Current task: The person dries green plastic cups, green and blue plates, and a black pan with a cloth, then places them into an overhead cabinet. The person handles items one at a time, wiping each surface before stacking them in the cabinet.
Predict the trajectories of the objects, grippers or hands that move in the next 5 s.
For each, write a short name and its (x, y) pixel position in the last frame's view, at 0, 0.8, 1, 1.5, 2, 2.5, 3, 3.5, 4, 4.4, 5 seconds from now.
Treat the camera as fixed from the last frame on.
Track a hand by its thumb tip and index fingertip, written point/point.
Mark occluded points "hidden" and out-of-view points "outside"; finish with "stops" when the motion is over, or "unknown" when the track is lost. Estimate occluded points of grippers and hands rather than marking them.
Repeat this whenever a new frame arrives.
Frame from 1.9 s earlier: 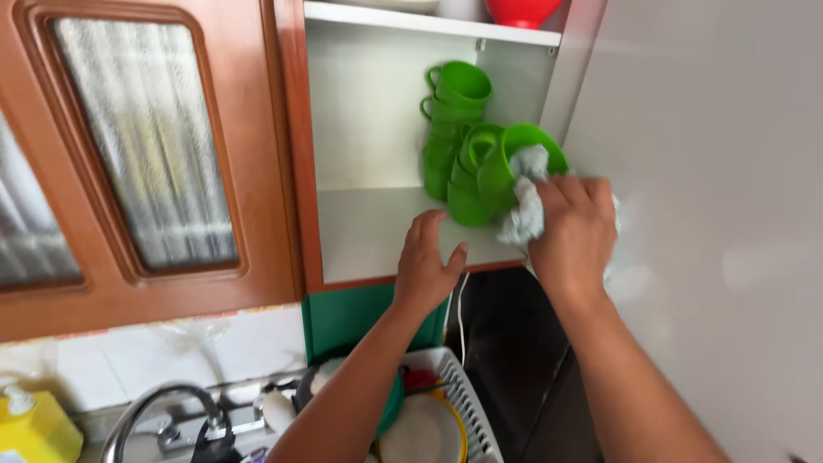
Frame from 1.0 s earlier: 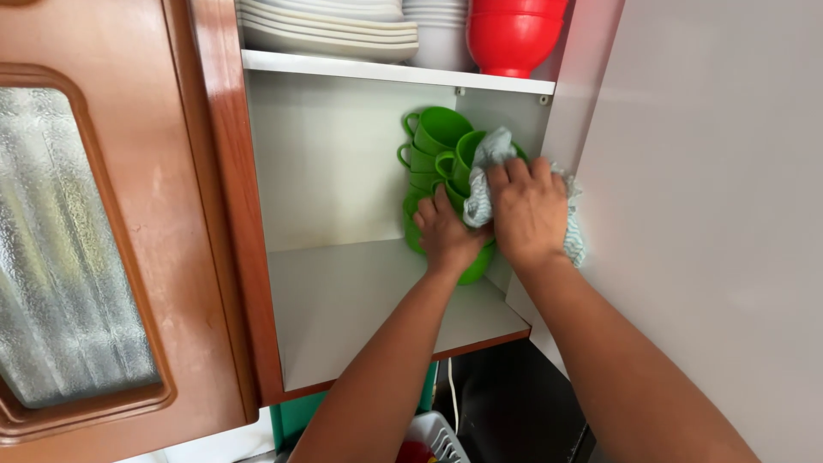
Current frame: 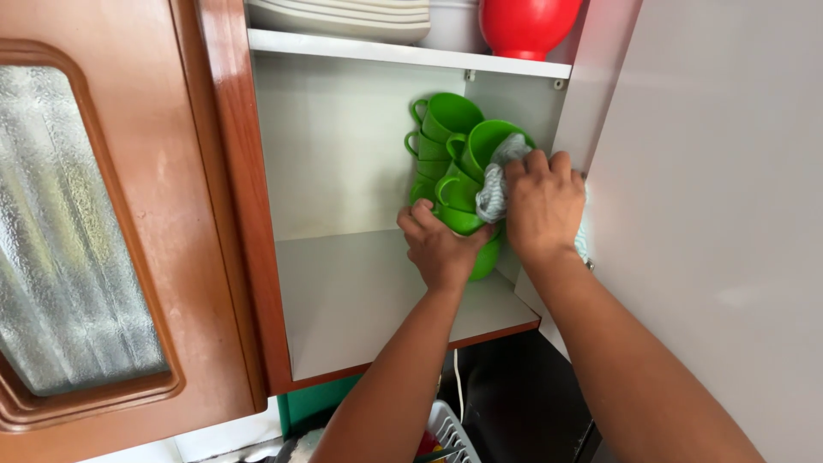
pale grey-green cloth: (499, 183) (497, 163) (500, 158) (533, 219) (525, 227) (502, 307) (512, 320) (536, 367) outside outside outside
green plastic cup: (492, 149) (472, 154) (469, 148) (498, 144) stops
green plastic cup: (463, 189) (477, 196) (477, 194) (475, 187) (481, 188) (487, 192) (486, 187) (522, 179) stops
green plastic cup: (463, 219) (478, 223) (476, 221) (472, 219) (482, 223) (484, 226) (484, 222) (522, 228) stops
left hand: (493, 228)/(430, 207) (496, 235)/(454, 201) (494, 234)/(451, 198) (488, 232)/(440, 191) (481, 211)/(446, 191) (500, 234)/(446, 199) (506, 237)/(436, 195) (483, 338)/(487, 331) outside outside outside
right hand: (521, 183)/(514, 177) (528, 162)/(515, 151) (530, 160)/(519, 145) (544, 217)/(548, 208) (544, 230)/(546, 214) (522, 287)/(518, 284) (530, 304)/(528, 273) (540, 352)/(549, 327) outside outside outside

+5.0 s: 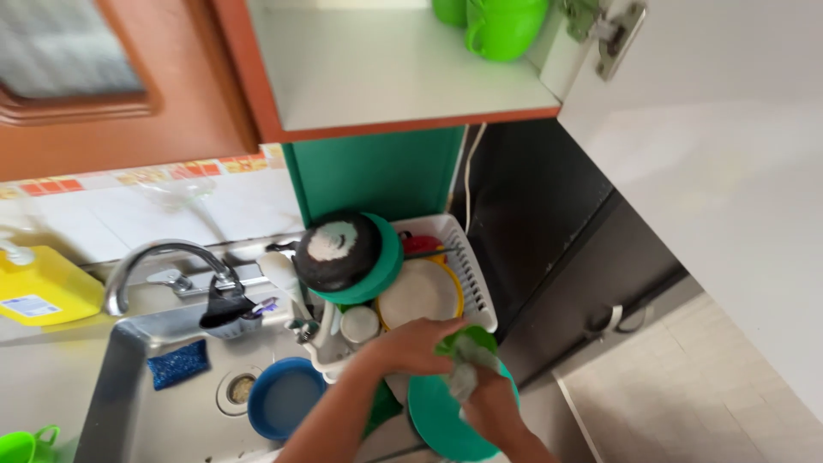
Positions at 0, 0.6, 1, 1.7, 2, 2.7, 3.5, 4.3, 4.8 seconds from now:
pale grey-green cloth: (468, 367) (426, 385) (447, 313) (505, 278) (409, 268) (466, 297) (513, 195) outside outside
green plastic cup: (468, 347) (421, 376) (402, 345) (435, 331) (433, 330) (424, 330) (445, 127) outside outside
left hand: (442, 365)/(469, 316) (416, 336)/(429, 325) (418, 295)/(416, 294) (401, 263)/(415, 262) (371, 274)/(394, 273) (422, 314)/(419, 333) (467, 191)/(461, 148) (518, 41)/outside (501, 55)/outside
right hand: (455, 393)/(454, 373) (427, 402)/(422, 379) (429, 369)/(408, 348) (479, 287)/(492, 259) (387, 341)/(389, 296) (491, 268)/(471, 260) (487, 206)/(501, 165) outside outside

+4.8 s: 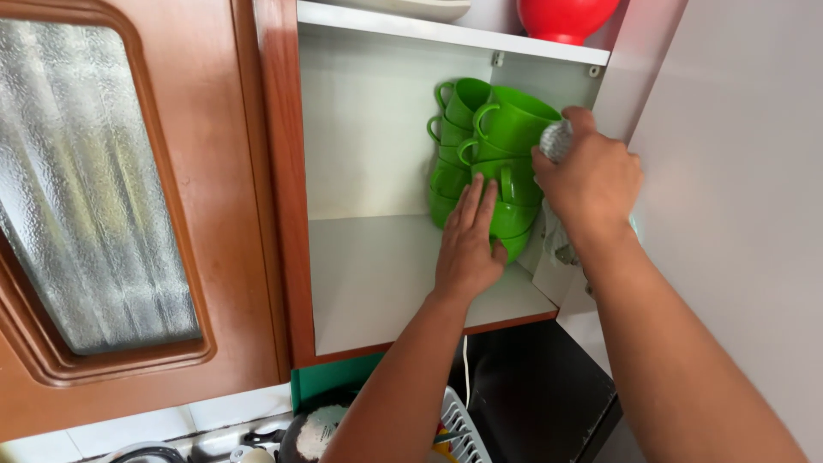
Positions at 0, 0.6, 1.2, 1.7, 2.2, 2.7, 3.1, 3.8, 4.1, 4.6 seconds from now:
pale grey-green cloth: (556, 144) (538, 388) outside outside outside outside outside outside outside outside
left hand: (494, 244)/(493, 182) (463, 323)/(479, 297) outside outside outside outside outside outside outside outside
right hand: (540, 155)/(572, 123) (577, 345)/(560, 342) outside outside outside outside outside outside outside outside

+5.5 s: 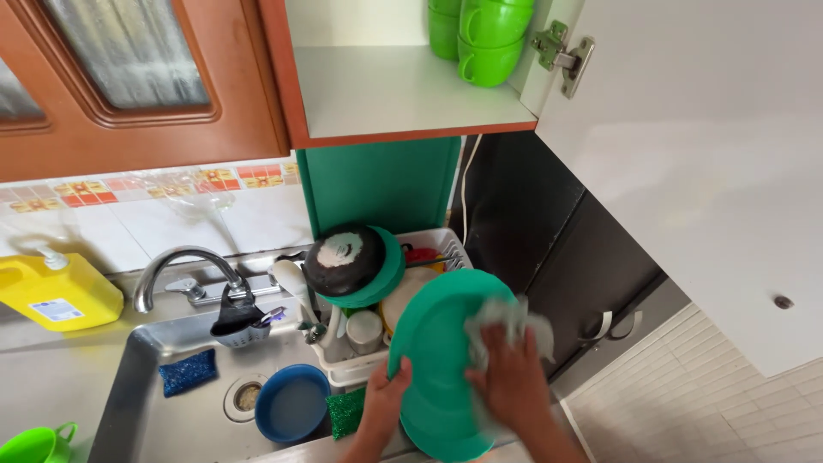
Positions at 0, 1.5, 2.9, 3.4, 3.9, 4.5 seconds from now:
pale grey-green cloth: (511, 341) (512, 254) (465, 339) (563, 242) (454, 143) (454, 153)
green plastic cup: hidden hidden outside outside outside (358, 45)
green plastic cup: outside outside outside outside outside (398, 61)
teal plastic plate: (453, 363) (459, 340) (448, 215) (447, 160) (384, 86) (388, 97)
left hand: (407, 363)/(411, 375) (413, 353)/(423, 348) (451, 300)/(452, 273) (449, 230)/(454, 228) (377, 181)/(388, 147) (401, 103)/(360, 49)
right hand: (465, 372)/(483, 330) (519, 281)/(520, 244) (472, 299)/(472, 280) (539, 247)/(587, 198) (451, 138)/(452, 115) (449, 141)/(450, 109)

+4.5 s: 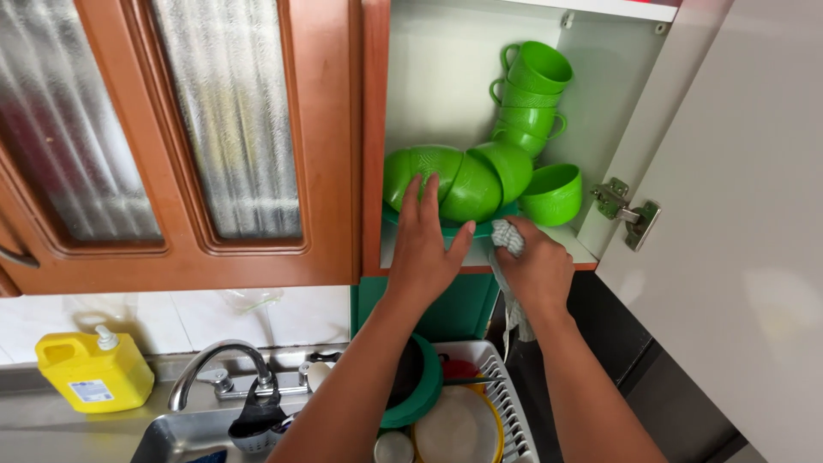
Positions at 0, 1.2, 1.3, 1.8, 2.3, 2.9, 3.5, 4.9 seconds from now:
pale grey-green cloth: (511, 264) (553, 241) (557, 246) (566, 251) (511, 220) (472, 236) stops
green plastic cup: (435, 172) (429, 154) stops
green plastic cup: (471, 188) (451, 172) (451, 172) (451, 172) (451, 172) (451, 172) (451, 172) (491, 152)
green plastic cup: (505, 170) (505, 170) (505, 170) (505, 170) (505, 170) (479, 159) (543, 128) (527, 147)
green plastic cup: (553, 195) (545, 177) (546, 176) (546, 194) (542, 192) (534, 187) stops
teal plastic plate: (457, 219) (448, 182) stops
left hand: (470, 225)/(433, 173) (442, 221)/(448, 201) (445, 229)/(446, 211) (448, 227)/(446, 211) (488, 248)/(479, 178) (464, 236)/(475, 214) (460, 229)/(465, 222) (458, 230)/(465, 214)
right hand: (506, 251)/(508, 220) (546, 192)/(568, 195) (551, 186)/(571, 196) (561, 208)/(587, 207) (526, 174)/(532, 176) (504, 192)/(463, 148) (534, 147)/(598, 130) (491, 194)/(494, 133)

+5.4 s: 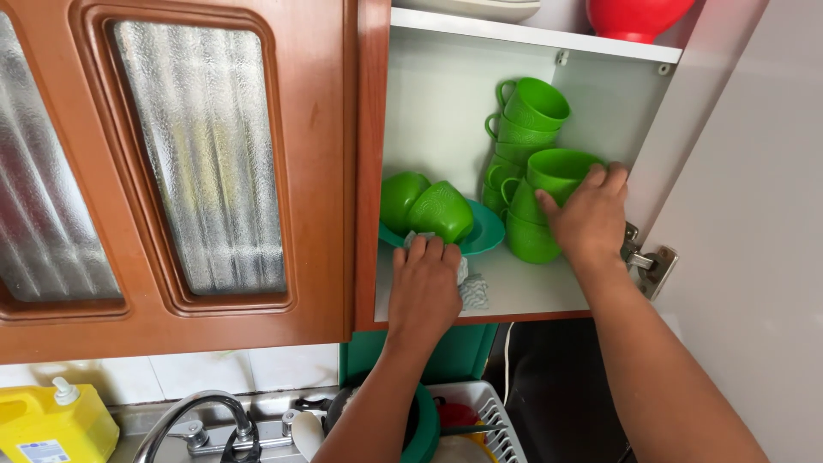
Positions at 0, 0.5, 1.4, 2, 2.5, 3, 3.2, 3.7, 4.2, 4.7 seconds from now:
green plastic cup: (441, 212) (441, 212) (577, 147) (579, 164) (575, 151) (577, 162) (575, 160) (583, 120) (551, 81) (532, 82)
right hand: (537, 199)/(595, 173) (483, 206)/(490, 166) (551, 163)/(604, 151) (571, 218)/(577, 176) (582, 203)/(578, 158) (559, 205)/(580, 159) (570, 194)/(586, 168) (599, 152)/(607, 122) (583, 97)/(576, 71) (576, 98)/(578, 86)

